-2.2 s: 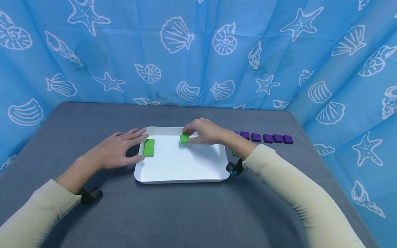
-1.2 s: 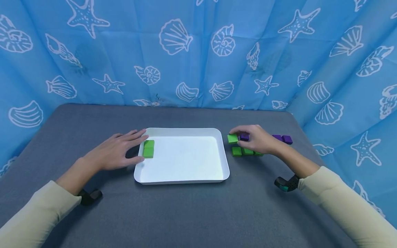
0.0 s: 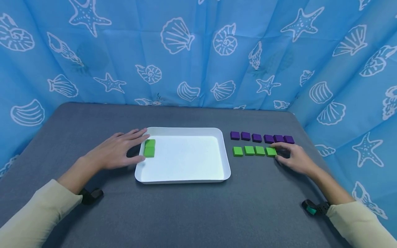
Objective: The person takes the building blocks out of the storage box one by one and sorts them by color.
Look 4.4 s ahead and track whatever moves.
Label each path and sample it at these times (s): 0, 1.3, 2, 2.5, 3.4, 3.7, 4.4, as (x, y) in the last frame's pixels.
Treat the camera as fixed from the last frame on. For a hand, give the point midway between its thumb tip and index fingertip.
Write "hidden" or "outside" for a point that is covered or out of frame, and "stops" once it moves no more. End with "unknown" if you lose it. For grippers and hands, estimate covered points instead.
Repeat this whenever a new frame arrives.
right hand: (276, 152) (239, 130) (180, 142) (167, 150) (158, 154) (155, 155) (154, 153)

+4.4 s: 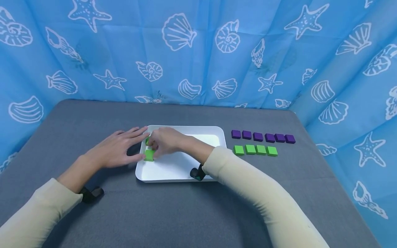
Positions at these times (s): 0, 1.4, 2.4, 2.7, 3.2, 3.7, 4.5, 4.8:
green block: (149, 155) (173, 151) (243, 144) (260, 145) (282, 148) (285, 151) stops
right hand: (154, 152) (178, 151) (249, 144) (266, 144) (289, 147) (292, 150) (281, 140) (260, 133)

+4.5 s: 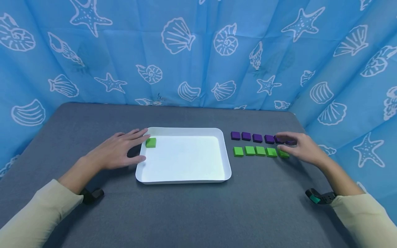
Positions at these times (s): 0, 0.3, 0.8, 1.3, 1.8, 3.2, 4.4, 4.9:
green block: (151, 143) (151, 143) (151, 143) (151, 143) (151, 143) (165, 150) (231, 140) (263, 139)
right hand: (280, 141) (259, 134) (210, 121) (179, 130) (161, 141) (169, 148) (236, 141) (269, 140)

